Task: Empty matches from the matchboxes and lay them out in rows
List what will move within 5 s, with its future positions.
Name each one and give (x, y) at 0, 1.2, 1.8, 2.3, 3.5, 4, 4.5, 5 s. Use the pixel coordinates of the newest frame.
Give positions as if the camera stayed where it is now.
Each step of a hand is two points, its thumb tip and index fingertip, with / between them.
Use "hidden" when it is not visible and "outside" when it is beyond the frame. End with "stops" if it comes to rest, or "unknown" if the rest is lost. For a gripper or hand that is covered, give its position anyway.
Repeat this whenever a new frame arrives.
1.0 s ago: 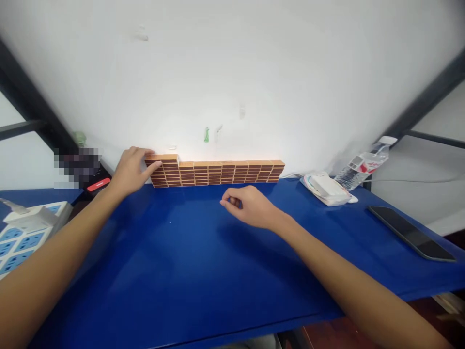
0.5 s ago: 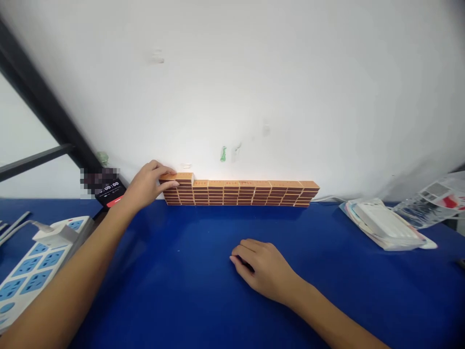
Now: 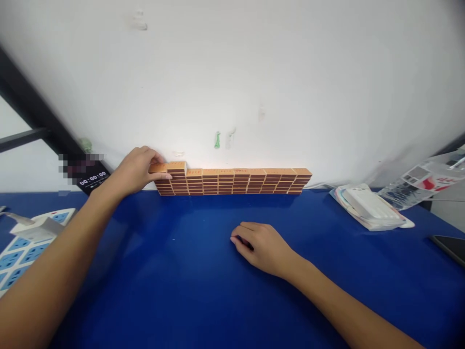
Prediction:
orange matchbox sleeve: (158, 169) (219, 239) (224, 234) (235, 224) (256, 212) (253, 213) stops
white matchbox tray: hidden (204, 243) (207, 235) (204, 227) (164, 225) stops
orange matchbox sleeve: (177, 167) (177, 167) (177, 167) (177, 167) (177, 167) (177, 167) (176, 169) (215, 238)
left hand: (171, 177)/(163, 166) (219, 247)/(220, 232) (218, 245)/(216, 230) (210, 236)/(207, 220) (172, 212)/(161, 221) (167, 178)/(162, 165) (183, 175)/(179, 164) (228, 249)/(226, 227)
right hand: (235, 237)/(235, 244) (222, 236)/(225, 237) (226, 230)/(228, 235) (238, 219)/(243, 226) (258, 210)/(267, 211) (256, 216)/(253, 207) (256, 211)/(255, 212) (223, 241)/(226, 231)

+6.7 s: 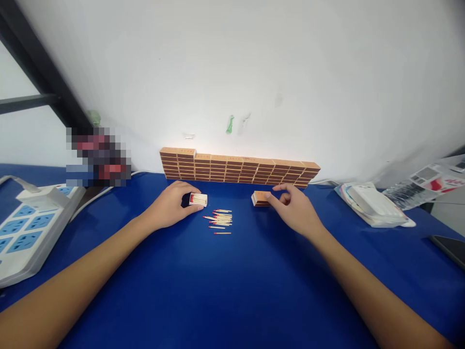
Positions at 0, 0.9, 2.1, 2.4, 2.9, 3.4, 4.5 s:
orange matchbox sleeve: (260, 204) (260, 204) (260, 200) (257, 200) (258, 202) (269, 205) (285, 201)
orange matchbox sleeve: (262, 197) (264, 197) (264, 196) (261, 195) (261, 197) (271, 198) (288, 195)
orange matchbox sleeve: (169, 151) (167, 153) (176, 158) (179, 165) (179, 168) (182, 170) (186, 173)
left hand: (204, 207)/(202, 198) (170, 160)/(171, 151) (179, 167)/(180, 156) (181, 173)/(185, 163) (181, 175)/(186, 167) (184, 180)/(188, 173) (191, 184)/(191, 179)
right hand: (266, 194)/(272, 193) (265, 200)/(260, 188) (260, 197)/(261, 190) (257, 202)/(257, 193) (256, 203)/(260, 194) (267, 206)/(267, 197) (282, 203)/(283, 194)

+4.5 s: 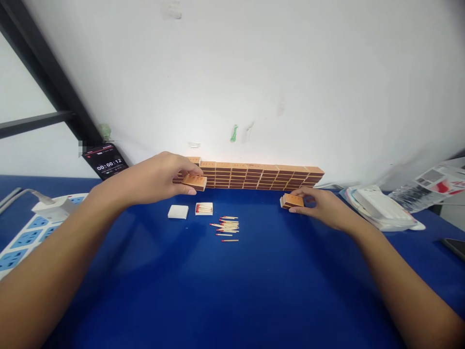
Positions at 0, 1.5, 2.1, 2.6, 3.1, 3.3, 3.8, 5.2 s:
orange matchbox sleeve: (195, 181) (250, 206) (262, 206) (294, 185) (307, 184) (308, 185) (309, 185) (301, 197)
white tray of matches: hidden hidden (240, 207) (226, 205) (222, 206) (222, 208) (218, 210) (219, 203)
left hand: (200, 191)/(199, 187) (249, 219)/(250, 201) (248, 218)/(244, 206) (229, 210)/(228, 201) (225, 213)/(226, 202) (225, 216)/(226, 203) (213, 217)/(219, 203) (191, 167)/(188, 160)
right hand: (287, 208)/(288, 199) (259, 207)/(259, 208) (263, 201)/(261, 210) (294, 183)/(297, 192) (309, 182)/(310, 178) (311, 183)/(310, 181) (313, 183)/(312, 182) (292, 202)/(295, 192)

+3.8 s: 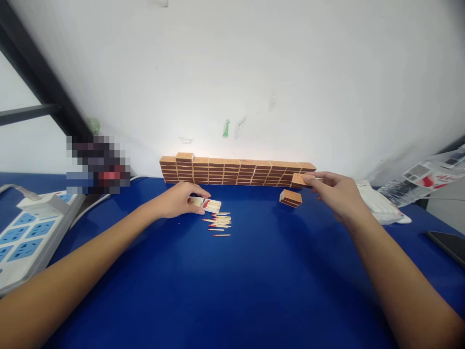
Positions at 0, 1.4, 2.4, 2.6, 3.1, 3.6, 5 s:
orange matchbox sleeve: (302, 180) (293, 192) stops
orange matchbox sleeve: (185, 156) (185, 156) (236, 207) (240, 211) (244, 210) (245, 209) (256, 205)
left hand: (206, 212)/(212, 198) (183, 163)/(180, 155) (237, 214)/(239, 193) (234, 219)/(237, 203) (234, 222)/(233, 203) (236, 220)/(230, 200) (225, 213)/(228, 198)
right hand: (305, 178)/(304, 177) (284, 197)/(289, 187) (243, 206)/(246, 194) (241, 210)/(250, 203) (246, 204)/(245, 213) (245, 206)/(249, 210) (253, 212)/(249, 191)

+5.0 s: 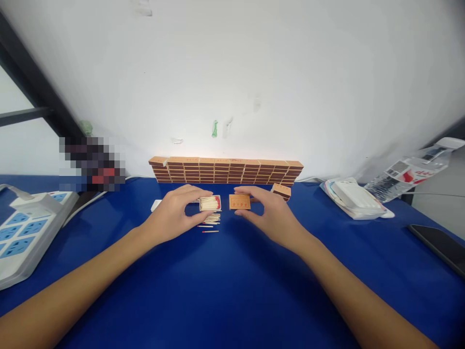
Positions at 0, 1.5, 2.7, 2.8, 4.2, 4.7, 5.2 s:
orange matchbox sleeve: (240, 202) (282, 187) stops
white tray of matches: (210, 204) (227, 197) (217, 197) stops
orange matchbox sleeve: (158, 160) (158, 160) (158, 162) (159, 162) (143, 181) (145, 183) (190, 187)
closed orange matchbox: hidden (158, 167) (158, 168) (158, 169) (142, 187) stops
closed orange matchbox: hidden (159, 172) (158, 173) (159, 173) (143, 192) stops
left hand: (211, 210)/(215, 196) (237, 202)/(230, 188) (158, 168)/(163, 161) (157, 170)/(162, 161) (137, 194)/(143, 182) (137, 193)/(145, 182) (184, 198)/(186, 188)
right hand: (239, 209)/(234, 189) (230, 194)/(230, 196) (219, 205)/(216, 190) (225, 204)/(222, 195) (238, 198)/(235, 198) (240, 199)/(236, 194) (219, 195)/(220, 194)

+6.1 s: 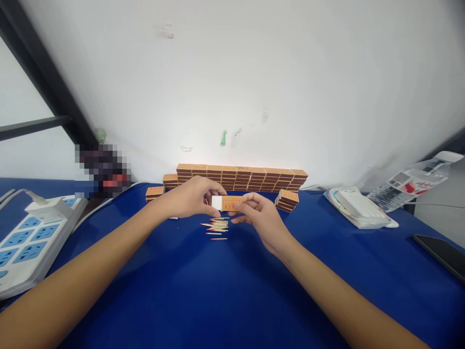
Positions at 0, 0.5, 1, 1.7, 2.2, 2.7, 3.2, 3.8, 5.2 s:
orange matchbox sleeve: (232, 204) (238, 202) (240, 200) (244, 204) (284, 185) (256, 202) stops
white tray of matches: (217, 203) (222, 202) (209, 193) (171, 202) stops
orange matchbox sleeve: (185, 167) (185, 167) (185, 167) (185, 167) (185, 167) (185, 167) (185, 168) (208, 177) (258, 188)
left hand: (221, 216)/(225, 200) (220, 200)/(231, 196) (208, 199)/(208, 191) (164, 208)/(169, 200) (172, 193)/(174, 182) (171, 185)/(170, 177) (189, 175)/(193, 170) (216, 189)/(217, 173) (195, 195)/(193, 188)
right hand: (232, 201)/(241, 203) (231, 206)/(234, 194) (232, 207)/(235, 192) (239, 210)/(239, 198) (277, 188)/(282, 178) (259, 205)/(262, 199) (270, 189)/(271, 189) (251, 187)/(247, 186) (257, 187)/(264, 191)

